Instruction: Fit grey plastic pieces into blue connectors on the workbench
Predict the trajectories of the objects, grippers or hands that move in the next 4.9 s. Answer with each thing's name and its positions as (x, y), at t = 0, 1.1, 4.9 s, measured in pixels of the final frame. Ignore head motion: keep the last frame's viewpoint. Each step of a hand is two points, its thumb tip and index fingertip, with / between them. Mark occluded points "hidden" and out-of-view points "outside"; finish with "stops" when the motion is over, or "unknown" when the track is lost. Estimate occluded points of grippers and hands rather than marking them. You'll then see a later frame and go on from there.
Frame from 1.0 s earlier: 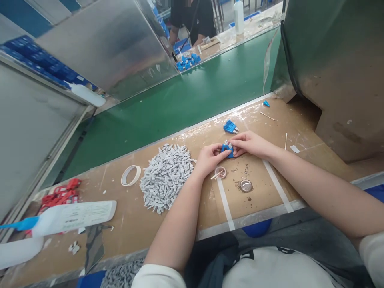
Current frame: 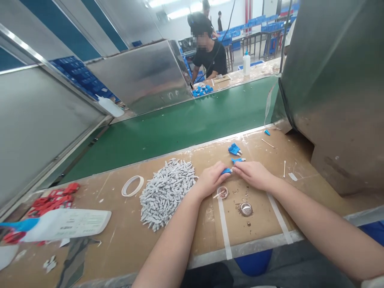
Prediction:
blue connector: (233, 151) (224, 136) hidden
blue connector: (236, 148) (225, 129) hidden
left hand: (229, 174)/(227, 174) (218, 165)/(219, 166) (181, 198)/(191, 189)
right hand: (233, 170)/(238, 174) (222, 141)/(223, 133) (307, 187)/(308, 179)

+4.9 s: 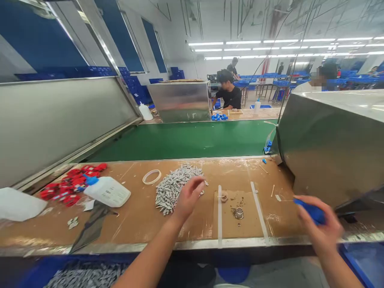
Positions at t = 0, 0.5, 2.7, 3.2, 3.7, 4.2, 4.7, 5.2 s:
blue connector: hidden hidden hidden hidden (217, 176) (230, 180) stops
small grey plastic piece: hidden hidden (235, 175) (235, 175) (235, 178) (236, 202) (237, 204) (238, 194)
left hand: (202, 185)/(208, 182) (223, 183)/(227, 170) unknown
right hand: (281, 197)/(282, 192) (226, 179)/(224, 167) (237, 180)/(234, 175) (237, 180)/(234, 174) (240, 176)/(237, 177) (237, 202)/(238, 206) (239, 203)/(238, 209) (240, 192)/(242, 194)

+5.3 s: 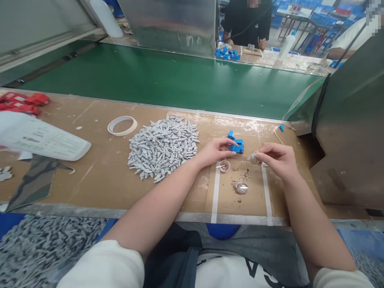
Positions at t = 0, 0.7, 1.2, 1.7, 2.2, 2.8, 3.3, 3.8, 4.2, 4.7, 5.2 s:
blue connector: (236, 149) (238, 146) (237, 147) (235, 145) (237, 142) (232, 126) stops
blue connector: hidden hidden hidden hidden (221, 135) (218, 125) (183, 106) (193, 110) (215, 125) (229, 141) (230, 146)
small grey plastic piece: (252, 158) (251, 144) (248, 145) (242, 146) hidden hidden hidden hidden hidden hidden hidden
small grey plastic piece: hidden hidden hidden hidden hidden hidden hidden hidden (254, 148) (245, 186) (253, 157)
left hand: (237, 155)/(238, 147) (237, 147)/(237, 145) (238, 150)/(237, 146) (235, 148)/(233, 142) (225, 139)/(224, 134) (223, 131)/(225, 124) (188, 107)/(192, 101) (198, 112)/(200, 108) (221, 127)/(222, 123) (234, 146)/(237, 140) (235, 152)/(237, 147)
right hand: (256, 155)/(257, 159) (255, 143)/(255, 147) (250, 144)/(249, 148) (245, 148)/(242, 151) (240, 145)/(240, 147) (224, 132)/(218, 135) (201, 158)/(200, 159) (204, 148)/(203, 148) (259, 147)/(254, 145) (247, 187)/(245, 189) (255, 158)/(253, 158)

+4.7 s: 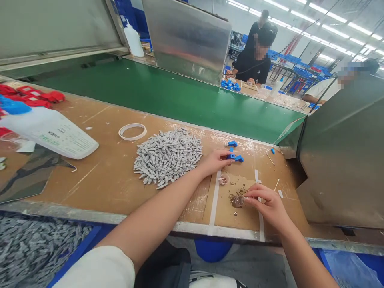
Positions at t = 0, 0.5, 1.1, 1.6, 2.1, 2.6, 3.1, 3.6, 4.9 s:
blue connector: (230, 157) (231, 161) (232, 162) (230, 160) (226, 161) (225, 162) (241, 144) hidden (242, 143)
blue connector: (232, 150) (232, 150) (232, 150) (232, 150) (232, 150) (232, 150) (232, 150) (197, 126) (230, 154)
small grey plastic piece: (243, 197) (251, 171) (237, 159) (235, 159) (236, 160) hidden hidden hidden hidden
left hand: (235, 161)/(237, 156) (235, 166)/(237, 163) (236, 168)/(237, 166) (234, 164)/(238, 160) (230, 151)/(228, 162) (231, 151)/(228, 162) (216, 140)/(221, 149) (193, 124)/(197, 130) (232, 148)/(229, 156)
right hand: (246, 198)/(243, 200) (253, 172)/(251, 172) (239, 159)/(239, 159) (239, 159)/(238, 160) (238, 161)/(235, 163) (235, 164)/(231, 166) (236, 146)/(239, 151) (208, 143)/(207, 144) (256, 200)/(240, 200)

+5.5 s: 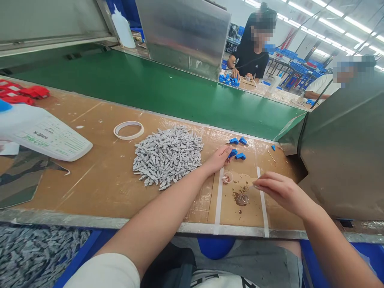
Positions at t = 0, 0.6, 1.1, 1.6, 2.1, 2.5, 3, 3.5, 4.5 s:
blue connector: (233, 153) (235, 157) (236, 158) (236, 157) (231, 159) (233, 161) (234, 156) stops
small grey plastic piece: (254, 185) (244, 156) (243, 157) (243, 157) (243, 158) (241, 158) (240, 157) stops
left hand: (235, 146)/(233, 156) (241, 151)/(234, 161) (240, 152)/(236, 161) (240, 151)/(235, 160) (233, 149)/(231, 161) (234, 150)/(232, 162) (236, 152)/(229, 161) (235, 151)/(225, 162) (235, 152)/(224, 162)
right hand: (260, 188)/(252, 186) (248, 158)/(244, 157) (245, 159)/(241, 158) (246, 159)/(242, 157) (250, 161)/(244, 159) (246, 163)/(239, 160) (244, 158)/(240, 158) (247, 163)/(240, 160) (245, 164)/(237, 161)

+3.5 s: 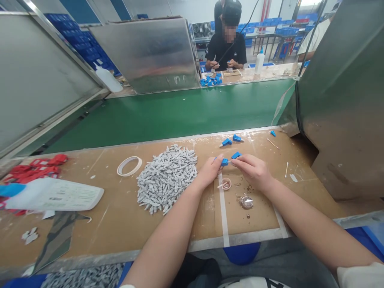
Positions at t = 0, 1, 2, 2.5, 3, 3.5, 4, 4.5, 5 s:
blue connector: (224, 162) (222, 163) (226, 163) (248, 139) stops
blue connector: (236, 156) (236, 156) (236, 156) (236, 156) (196, 145) (151, 150) (198, 145) (228, 157) (229, 160)
small grey plastic piece: hidden hidden hidden hidden hidden (191, 159) (219, 160) (247, 198) (244, 161)
left hand: (224, 154)/(219, 169) (224, 155)/(217, 169) (225, 156)/(219, 169) (218, 154)/(219, 161) (197, 144)/(200, 145) (150, 143)/(156, 146) (201, 144)/(204, 144) (231, 160)/(232, 157) (233, 164)/(232, 162)
right hand: (238, 164)/(229, 164) (236, 166)/(227, 165) (233, 165)/(234, 171) (253, 144)/(256, 143) (204, 153)/(201, 147) (193, 165)/(190, 163) (217, 161)/(221, 163) (251, 197)/(248, 199) (244, 161)/(245, 162)

